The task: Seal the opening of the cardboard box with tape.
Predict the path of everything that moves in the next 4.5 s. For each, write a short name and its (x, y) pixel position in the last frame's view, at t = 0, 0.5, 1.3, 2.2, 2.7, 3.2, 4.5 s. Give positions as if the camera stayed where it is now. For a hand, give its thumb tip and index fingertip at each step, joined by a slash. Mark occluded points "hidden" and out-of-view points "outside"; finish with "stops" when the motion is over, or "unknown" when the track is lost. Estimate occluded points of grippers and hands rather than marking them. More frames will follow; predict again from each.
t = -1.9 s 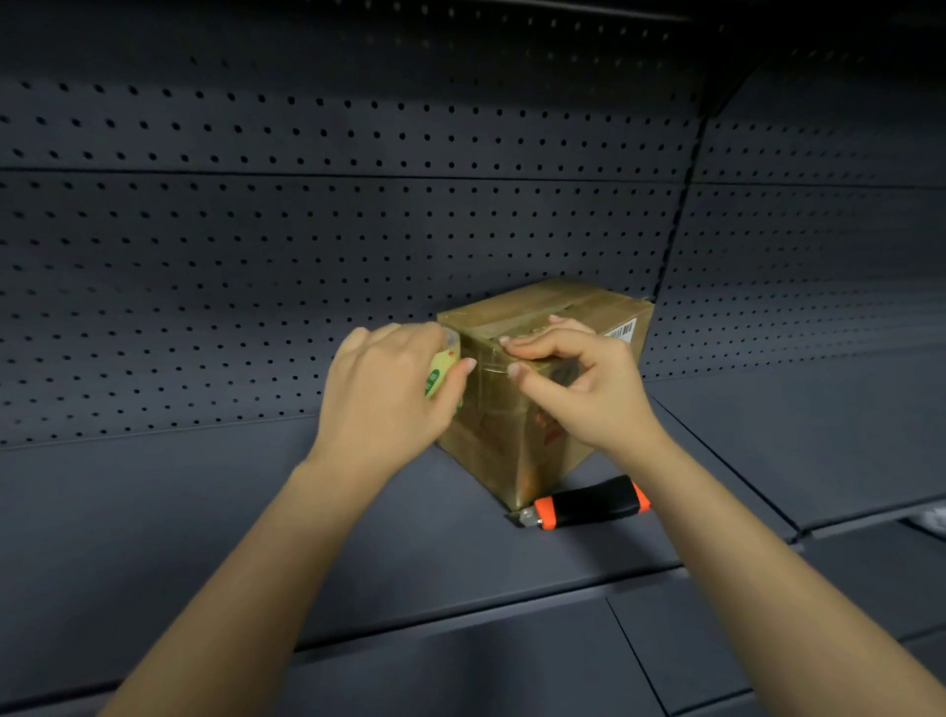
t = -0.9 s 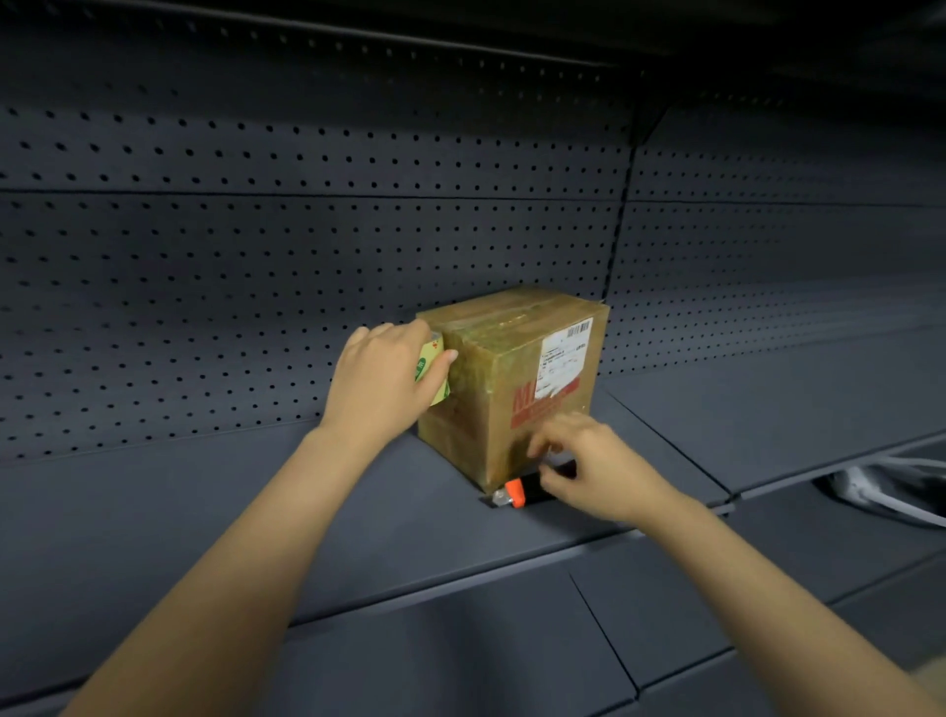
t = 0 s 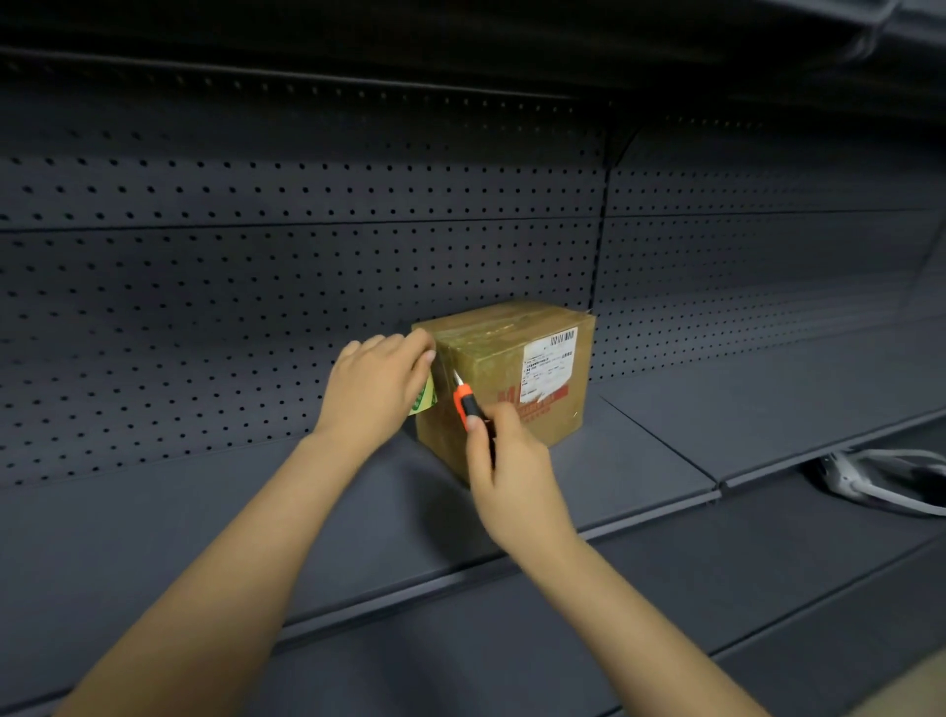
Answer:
yellow-green roll of clear tape: (423, 390) (417, 393) (406, 391) (366, 403) (368, 417) (366, 436) (360, 445)
black and orange utility knife: (473, 412) (447, 400) (432, 484) (476, 505) stops
left hand: (425, 351)/(417, 358) (418, 351)/(409, 361) (405, 346)/(400, 354) (356, 362)/(354, 369) (357, 379)/(358, 387) (364, 395)/(368, 404) (364, 416)/(348, 413)
right hand: (472, 420)/(470, 425) (443, 398)/(447, 408) (439, 469)/(457, 448) (430, 400)/(444, 350) (442, 338)/(441, 319) (392, 413)/(391, 395) (379, 408)/(377, 415)

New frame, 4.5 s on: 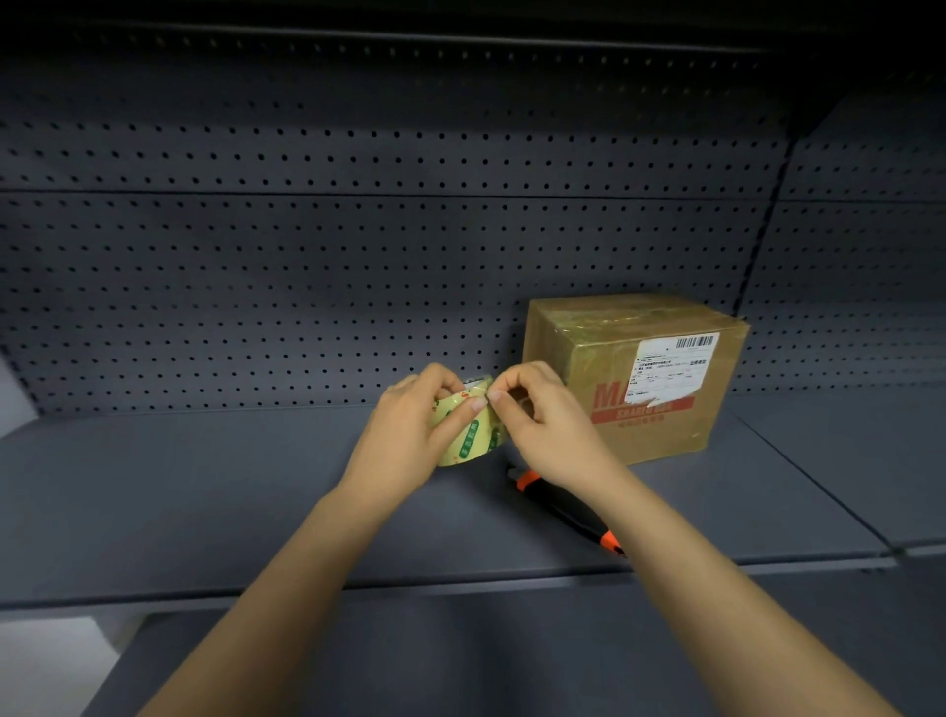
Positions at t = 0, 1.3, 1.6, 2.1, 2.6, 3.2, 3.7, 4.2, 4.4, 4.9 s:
yellow-green roll of clear tape: (466, 426) (420, 449) stops
left hand: (477, 400)/(461, 394) (497, 419)/(503, 414) (530, 436)/(528, 423) (549, 390)/(546, 379) (574, 366)/(566, 363) (565, 350)/(564, 356) (567, 352)/(556, 348) (562, 346)/(563, 327) (564, 345)/(557, 334) (610, 354)/(609, 337)
right hand: (492, 393)/(489, 400) (522, 420)/(517, 424) (545, 423)/(546, 422) (557, 389)/(564, 392) (594, 358)/(594, 364) (582, 350)/(585, 352) (582, 353)/(586, 355) (578, 348)/(585, 325) (579, 346)/(582, 334) (617, 354)/(625, 351)

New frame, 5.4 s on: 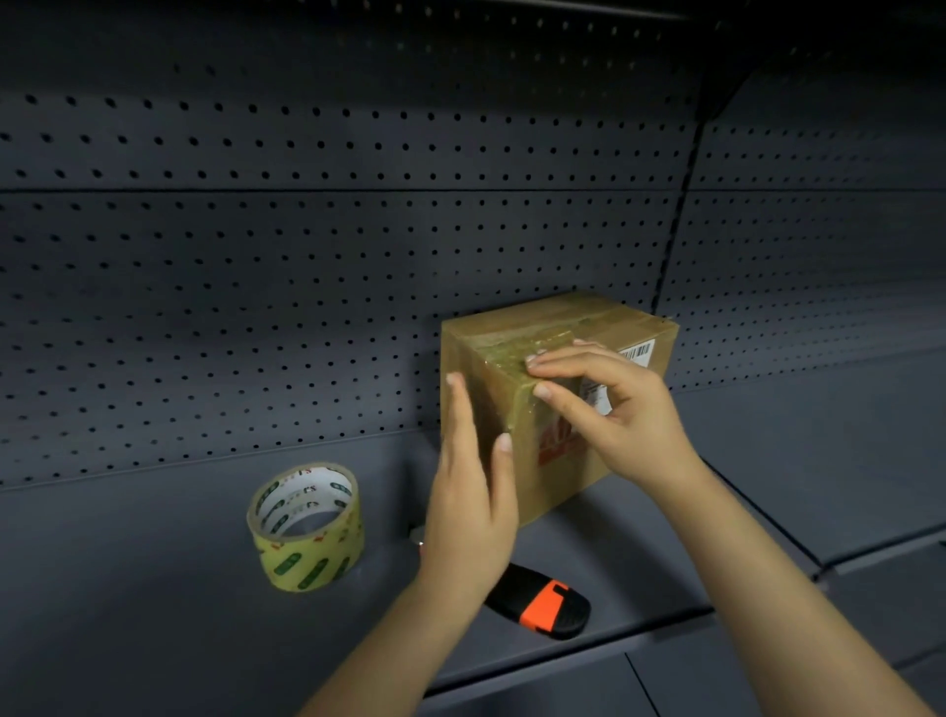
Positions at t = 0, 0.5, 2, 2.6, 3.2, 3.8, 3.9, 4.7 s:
brown cardboard box: (551, 399) (554, 397) (563, 400) (571, 396) (578, 385) stops
left hand: (504, 432)/(458, 369) (530, 432)/(496, 359) (514, 408)/(489, 376) (505, 423)/(466, 373) (527, 394)/(499, 369) (505, 414)/(481, 377) (500, 406)/(478, 382) (530, 366)/(491, 324)
right hand: (538, 389)/(530, 368) (533, 385)/(528, 369) (535, 384)/(525, 358) (520, 403)/(504, 362) (544, 396)/(526, 340) (553, 394)/(528, 332) (554, 395)/(528, 334) (560, 361)/(542, 341)

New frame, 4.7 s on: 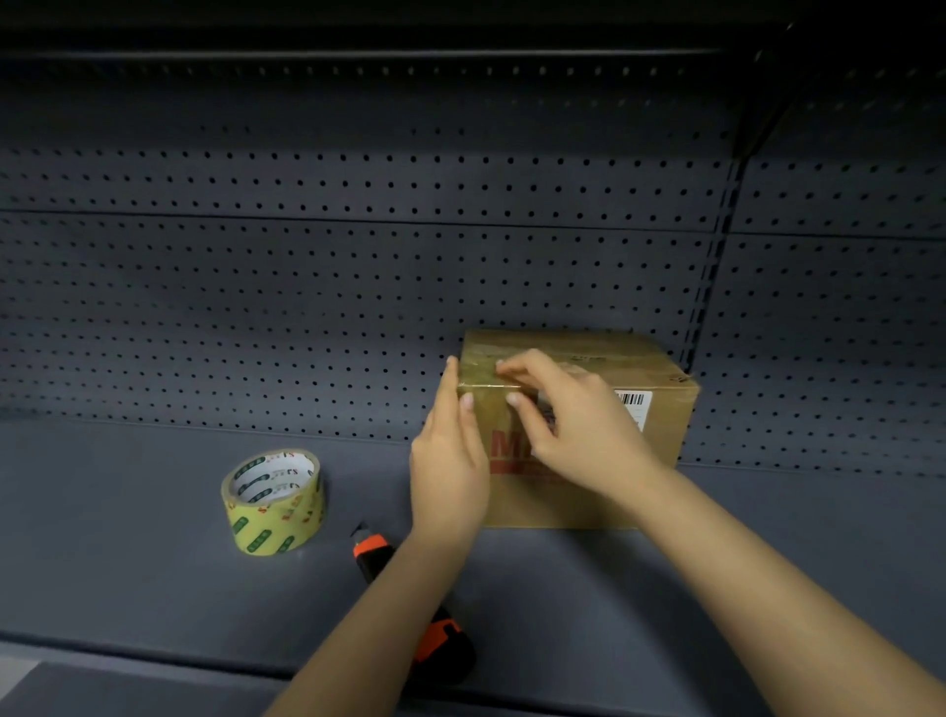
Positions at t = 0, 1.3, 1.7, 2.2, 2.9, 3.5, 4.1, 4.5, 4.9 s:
brown cardboard box: (571, 430) (480, 432) (471, 436) (456, 449) (483, 454) (456, 450) (447, 454) (435, 450) (435, 450)
left hand: (465, 394)/(450, 349) (373, 385)/(369, 340) (480, 425)/(504, 378) (508, 446)/(527, 409) (538, 444)/(534, 431) (520, 437)/(528, 413) (508, 434)/(509, 402) (246, 496)/(253, 491) (271, 518)/(283, 485)
right hand: (513, 396)/(500, 373) (509, 420)/(519, 369) (535, 442)/(571, 391) (503, 474)/(537, 414) (522, 482)/(544, 426) (541, 467)/(555, 417) (546, 456)/(551, 406) (346, 522)/(349, 521) (314, 543)/(308, 540)

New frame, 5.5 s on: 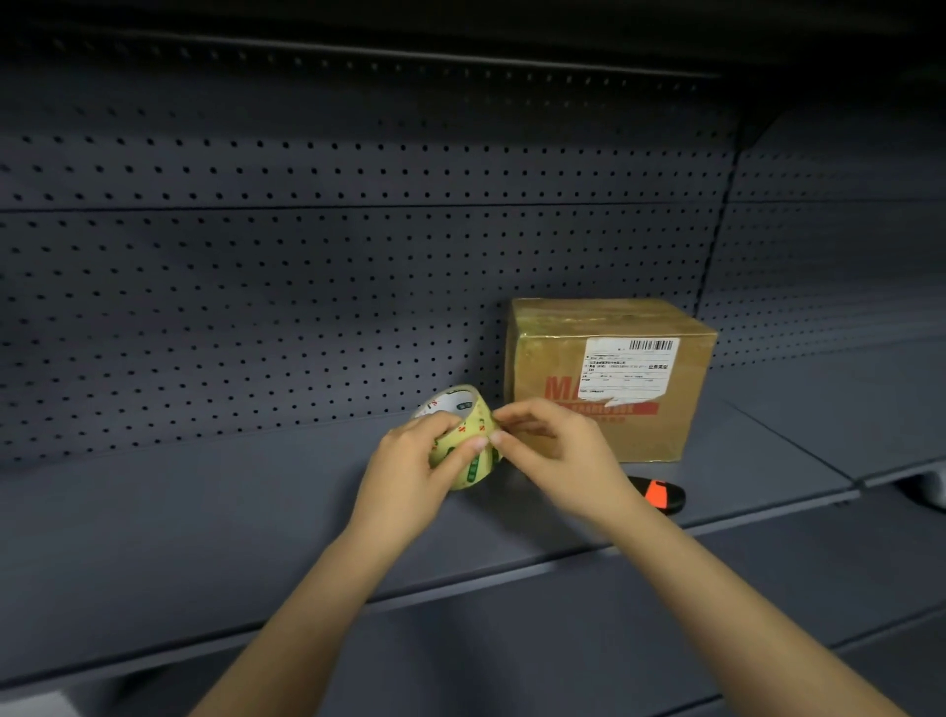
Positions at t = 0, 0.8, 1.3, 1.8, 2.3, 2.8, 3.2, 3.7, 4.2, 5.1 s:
yellow-green roll of clear tape: (461, 436) (674, 461) (789, 452) (744, 426) (712, 411) (684, 422) (681, 423) (681, 423) (687, 419) (688, 411)
left hand: (482, 436)/(468, 437) (712, 455)/(688, 431) (834, 412)/(800, 428) (757, 390)/(764, 421) (740, 356)/(717, 391) (707, 369)/(695, 393) (703, 370)/(685, 396) (701, 370)/(688, 397) (696, 359)/(689, 397) (612, 386)/(595, 391)
right hand: (494, 437)/(491, 421) (706, 411)/(714, 413) (836, 369)/(840, 372) (752, 334)/(754, 337) (694, 295)/(699, 299) (668, 303)/(669, 313) (666, 308)/(665, 315) (663, 320)/(670, 306) (681, 332)/(646, 321) (656, 433)/(655, 439)

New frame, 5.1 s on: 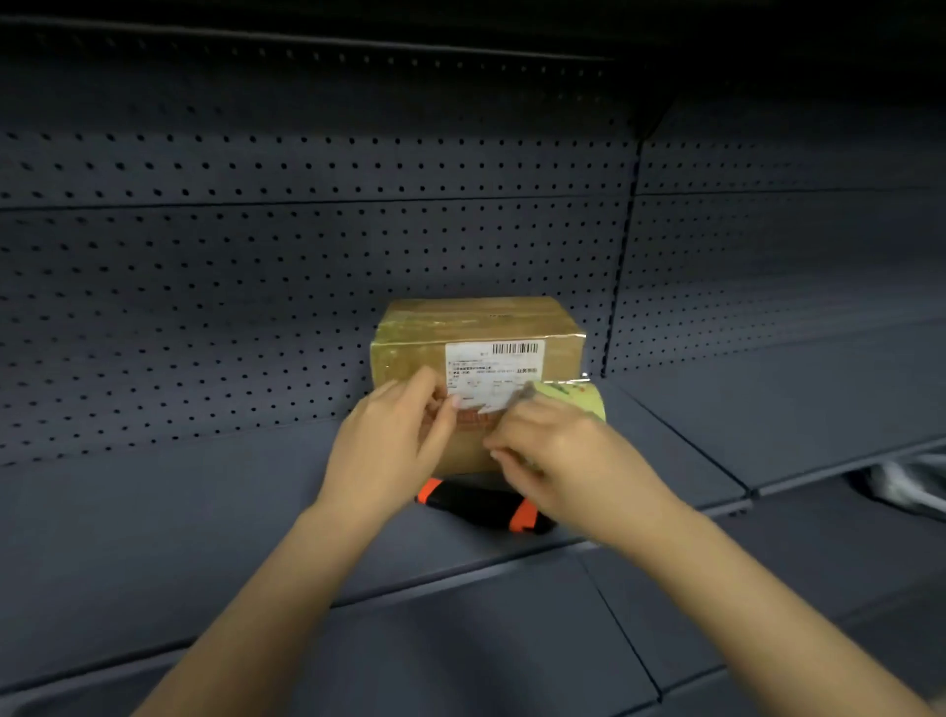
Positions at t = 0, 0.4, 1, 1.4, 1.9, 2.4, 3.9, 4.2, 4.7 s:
yellow-green roll of clear tape: (572, 402) (572, 402) (572, 402) (560, 425) (546, 427) (538, 425) (530, 435) (527, 448) (539, 469)
black and orange utility knife: (480, 506) (463, 494) (529, 396) (642, 354) (634, 358) (626, 364) (647, 440) (665, 454) hidden
left hand: (457, 398)/(443, 404) (393, 471)/(378, 480) (412, 426)/(397, 425) (560, 386)/(533, 375) (542, 375)/(539, 379) (521, 368)/(530, 371) (515, 381)/(521, 378) (515, 395)/(520, 393) (533, 405)/(536, 412)
right hand: (502, 449)/(503, 455) (456, 498)/(467, 461) (535, 406)/(539, 381) (626, 364)/(629, 345) (613, 369)/(619, 358) (601, 372)/(594, 355) (617, 463)/(628, 436) (599, 367)/(597, 353) (544, 410)/(523, 404)

